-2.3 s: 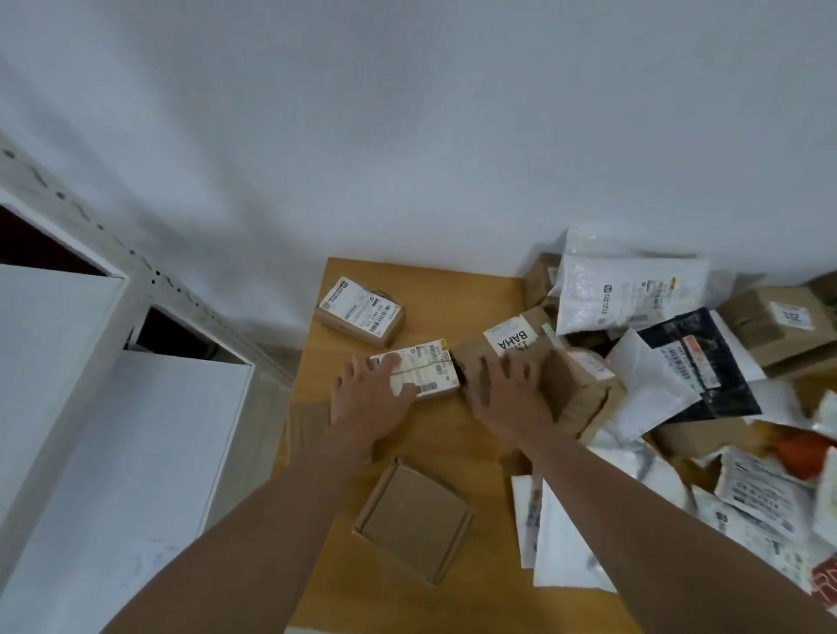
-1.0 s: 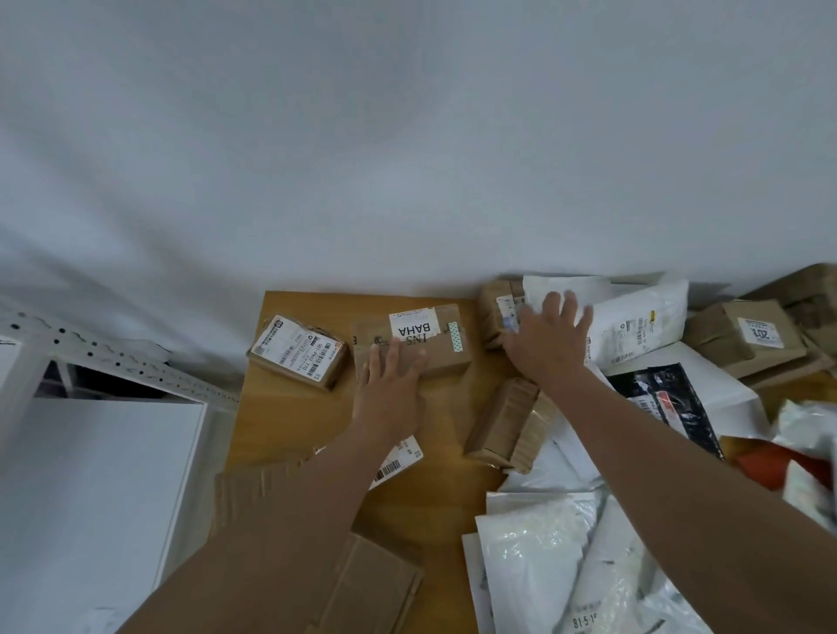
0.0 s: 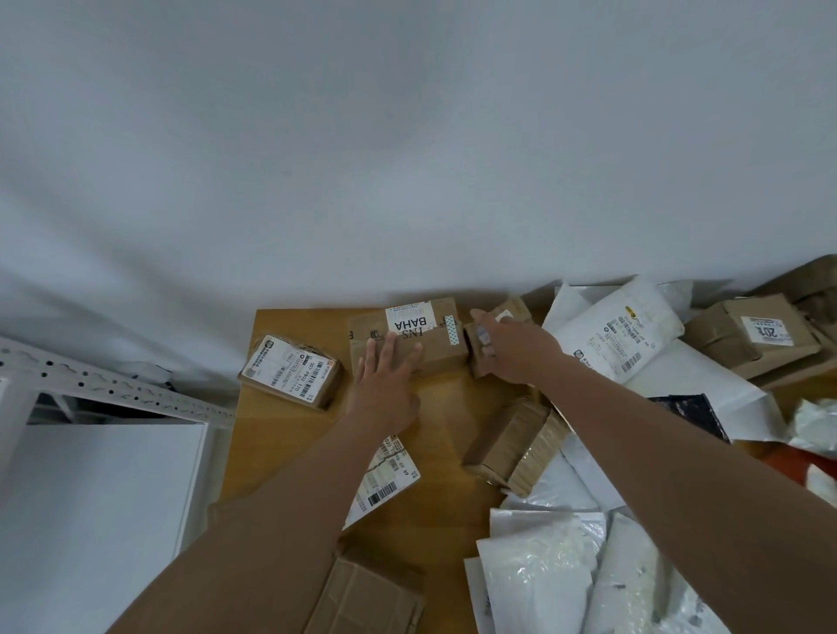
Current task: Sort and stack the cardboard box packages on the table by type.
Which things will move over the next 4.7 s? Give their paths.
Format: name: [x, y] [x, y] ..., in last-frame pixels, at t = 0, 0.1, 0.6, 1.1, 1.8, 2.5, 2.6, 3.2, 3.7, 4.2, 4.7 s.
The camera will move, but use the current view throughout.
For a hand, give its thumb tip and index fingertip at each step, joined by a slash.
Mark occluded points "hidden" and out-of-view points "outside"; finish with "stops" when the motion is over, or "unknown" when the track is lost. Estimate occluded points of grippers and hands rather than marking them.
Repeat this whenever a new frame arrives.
INS BAHA cardboard box: [408, 337] [405, 331] [397, 334] [397, 340] [405, 342] [388, 317] [380, 317] [294, 320] [290, 328] stops
small flat box with white label: [290, 371] [290, 371] [290, 371] [290, 371] [290, 371] [300, 365] [296, 370] [314, 406] stops
box with yellow-cornered label: [383, 478] [383, 478] [383, 478] [383, 478] [383, 478] [383, 478] [383, 478] [383, 478] [383, 478] [397, 464] [425, 443]
left hand: [413, 391]/[418, 338] [408, 382]/[416, 332] [361, 354]/[352, 349] [358, 348]/[353, 359] [357, 377]/[347, 326] [303, 353]/[279, 329] [299, 376]/[258, 344] [300, 419]/[266, 406] [244, 448]/[218, 448] [341, 463]/[344, 447] [393, 471]/[397, 456]
right hand: [481, 356]/[476, 311] [479, 358]/[483, 319] [440, 349]/[458, 317] [446, 346]/[453, 346] [442, 369]/[465, 333] [404, 339]/[437, 323] [399, 338]/[428, 326] [310, 340]/[348, 327] [332, 398]/[357, 358] [406, 447]/[418, 438] [439, 478]/[448, 426]

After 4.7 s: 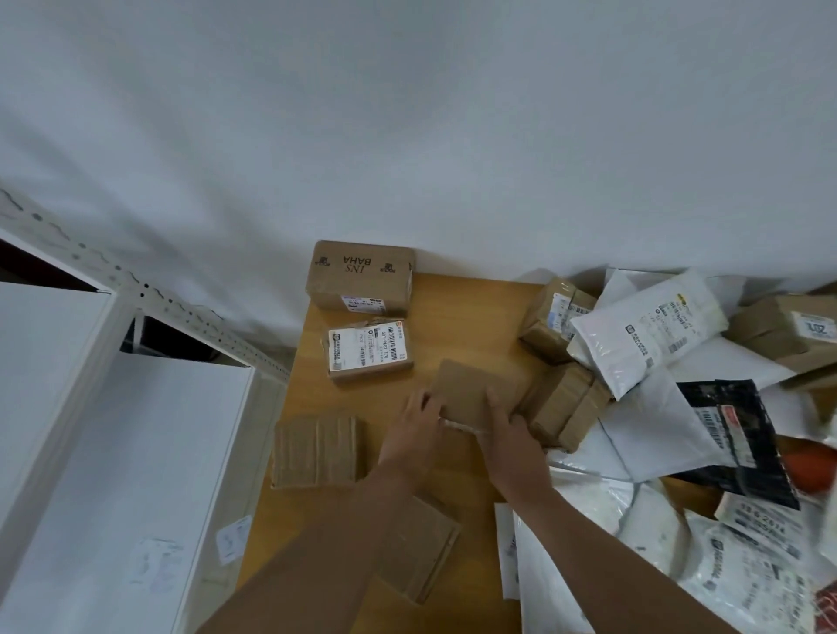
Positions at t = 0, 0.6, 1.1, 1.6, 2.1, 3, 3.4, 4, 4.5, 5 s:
small flat box with white label: [369, 349] [369, 345] [370, 346] [410, 370] [418, 374] [353, 259] stops
box with yellow-cornered label: [471, 396] [452, 299] [444, 283] stops
small taped cardboard box: [318, 451] [318, 451] [318, 451] [318, 451] [318, 451] [334, 407] [361, 371] [402, 365] [464, 359] [465, 371]
left hand: [442, 414]/[446, 403] [389, 355]/[379, 325] [382, 353]/[367, 325] [388, 381]/[368, 352] [324, 391]/[321, 365] [374, 387]/[340, 370] [386, 355]/[346, 328] [367, 355]/[371, 361] [433, 370]/[431, 356] [434, 369]/[426, 344]
right hand: [482, 427]/[496, 382] [467, 321]/[474, 282] [450, 306]/[465, 265] [441, 371]/[448, 350] [441, 405]/[444, 341] [365, 296]/[370, 237] [388, 263]/[424, 253] [433, 353]/[431, 361] [491, 371]/[500, 353] [492, 361]/[503, 355]

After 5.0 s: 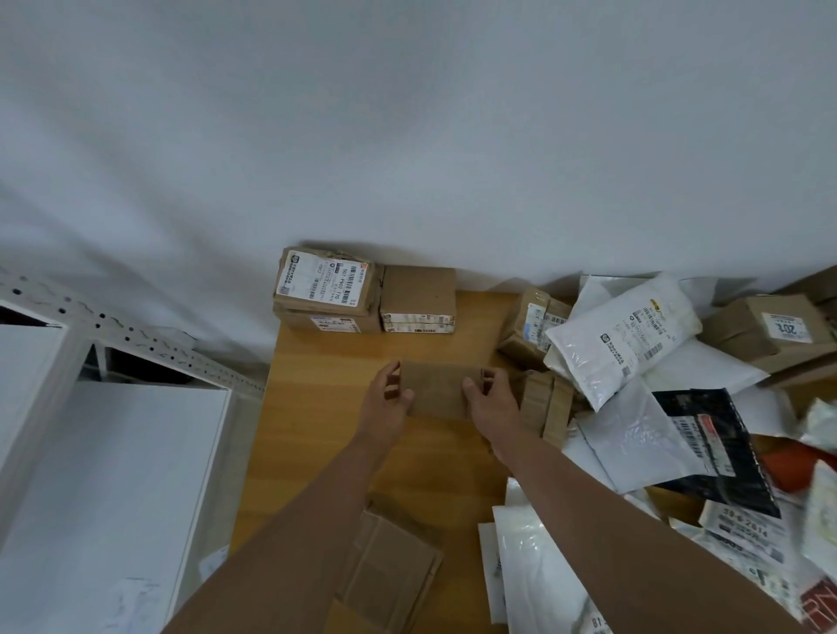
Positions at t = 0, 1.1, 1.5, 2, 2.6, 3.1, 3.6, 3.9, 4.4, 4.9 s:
small taped cardboard box: [439, 390] [455, 368] [495, 349] [492, 308] [486, 295] stops
small worn box with blue-marked label: [535, 327] [535, 327] [535, 327] [535, 327] [535, 327] [562, 315] [568, 318] [577, 312] [564, 317] [561, 306]
left hand: [408, 389]/[399, 362] [436, 394]/[421, 338] [458, 377]/[473, 322] [463, 345]/[467, 303] [443, 348]/[437, 349] [466, 364]/[447, 363] [541, 393]/[516, 374] [551, 439]/[552, 370] [534, 427]/[554, 372] [519, 423]/[535, 365]
right hand: [467, 377]/[480, 369] [483, 360]/[482, 336] [518, 362]/[525, 311] [513, 327]/[522, 282] [495, 322]/[522, 264] [552, 336]/[581, 305] [547, 324]/[578, 292] [562, 318]/[606, 287] [563, 323]/[588, 301] [566, 297]/[582, 295]

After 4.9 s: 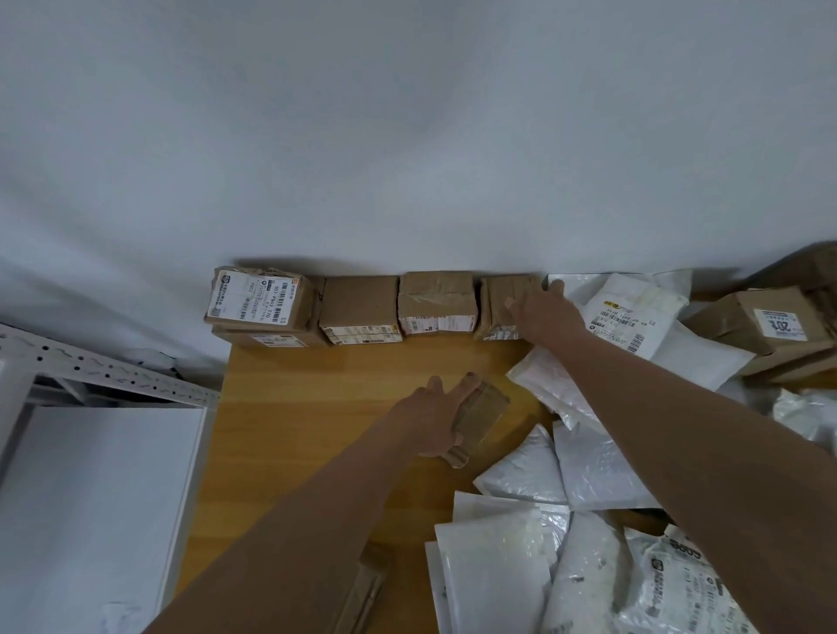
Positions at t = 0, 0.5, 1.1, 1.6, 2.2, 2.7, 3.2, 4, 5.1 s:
flat square cardboard box: [364, 591] [364, 591] [364, 591] [364, 591] [310, 522] [301, 535] stops
tape-wrapped oblong box with label: [471, 418] [458, 411] [410, 423] [362, 435] stops
cardboard box with 20 sticker: [758, 329] [758, 329] [758, 329] [758, 329] [758, 329] [758, 329] [758, 329] [755, 336] [377, 376]
slim box with red-marked label: [798, 366] [798, 366] [798, 366] [798, 366] [798, 366] [798, 366] [808, 354] [824, 334] [453, 357]
long white labeled mailer: [615, 329] [599, 352] [570, 373] [479, 378] stops
white mailer with yellow tag: hidden [694, 365] [694, 365] [694, 365] [694, 365] [694, 365] [697, 365] [624, 335] [624, 335]
left hand: [461, 435]/[478, 372] [468, 432]/[447, 367] [411, 437]/[369, 387] [363, 494]/[319, 449] [314, 518]/[248, 469] [416, 410]/[392, 364] [762, 339]/[736, 336] [797, 352]/[762, 277] [345, 377]/[282, 307]
right hand: [511, 299]/[532, 294] [586, 342]/[669, 318] [567, 368]/[654, 337] [427, 458]/[444, 442] [329, 509]/[343, 518] [465, 441]/[466, 451] [836, 373]/[820, 372] [814, 365]/[830, 352] [421, 363]/[457, 317]

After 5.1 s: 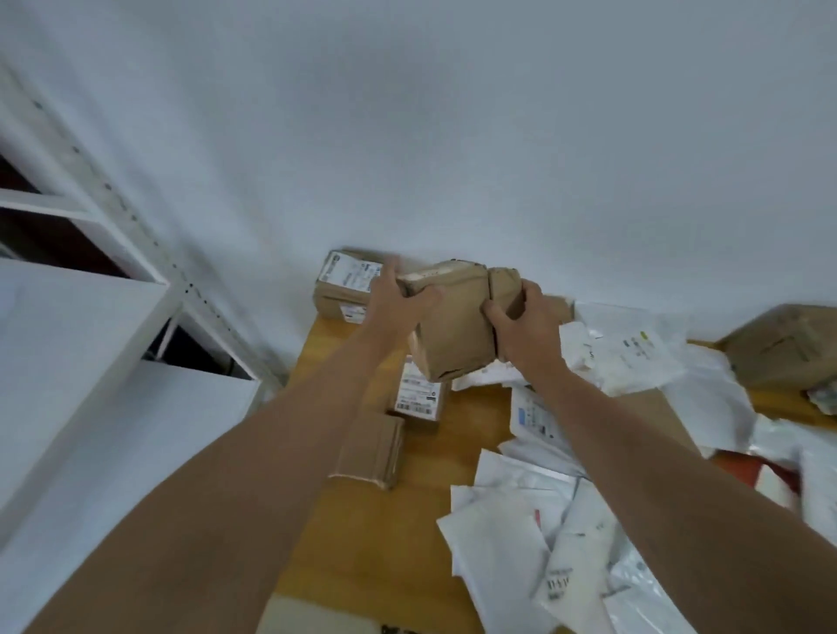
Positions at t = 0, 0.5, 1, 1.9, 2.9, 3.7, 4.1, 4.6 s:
cardboard box with 20 sticker: [447, 320] [322, 354] [338, 361] [323, 343] stops
slim box with red-marked label: [506, 303] [410, 360] [408, 382] stops
white mailer marked 81-5: [566, 554] [566, 554] [566, 554] [566, 554] [566, 554] [544, 573] stops
left hand: [447, 288]/[401, 258] [341, 382]/[298, 350] [339, 381]/[333, 358] [404, 340]/[393, 322] [516, 583]/[522, 523] outside/[556, 553] [639, 554]/[644, 527] [709, 442]/[670, 401]
right hand: [488, 299]/[511, 281] [412, 399]/[408, 363] [412, 403]/[425, 380] [443, 386]/[452, 374] [582, 600]/[606, 534] [639, 618]/[662, 572] [717, 542]/[740, 519] [763, 440]/[784, 421]

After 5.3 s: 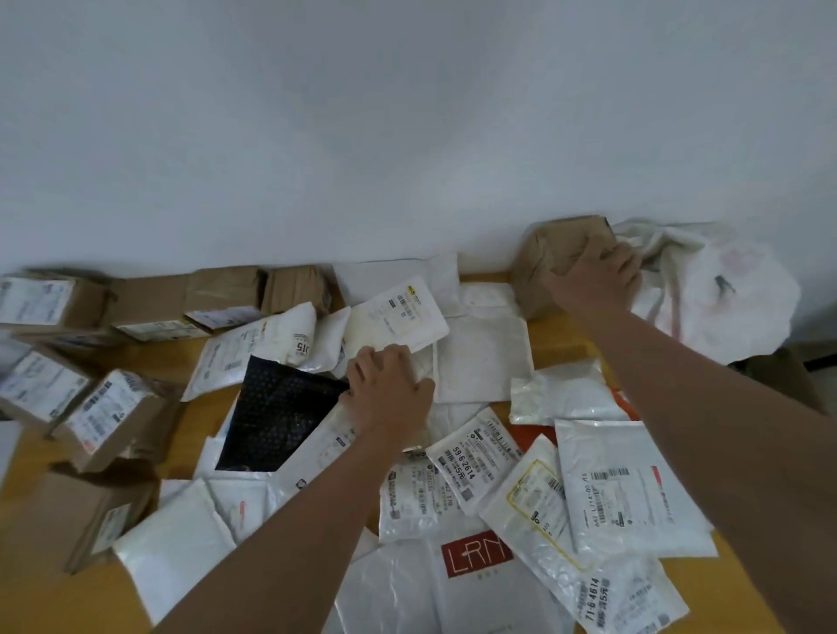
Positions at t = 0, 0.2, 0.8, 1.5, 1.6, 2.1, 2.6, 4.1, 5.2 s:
plain brown cardboard box: [399, 386] [390, 386] [259, 295] outside outside [14, 437] [18, 450] [51, 484] [51, 484]
large taped cardboard box: [562, 264] [554, 266] [344, 203] [76, 350] [42, 344] [81, 357] stops
black bubble mailer: [277, 413] [277, 413] [277, 413] [277, 413] [277, 413] [277, 413] [277, 413] [433, 431] [460, 429]
small white padded mailer: [318, 451] [318, 451] [318, 451] [318, 451] [318, 451] [318, 451] [318, 451] [303, 433] [321, 427]
white mailer with yellow tag: [395, 318] [395, 318] [395, 318] [395, 318] [395, 318] [395, 318] [395, 318] [395, 318] [432, 327]
left hand: [424, 380]/[397, 353] [411, 356]/[384, 337] [206, 272]/[172, 259] outside outside outside outside [339, 437]/[305, 394] [435, 357]/[427, 339]
right hand: [542, 266]/[603, 239] [529, 267]/[596, 241] [304, 253]/[396, 182] outside/[66, 347] outside/[36, 344] [37, 454]/[67, 374] [107, 437]/[125, 369] [453, 445]/[463, 411] [537, 361]/[571, 331]

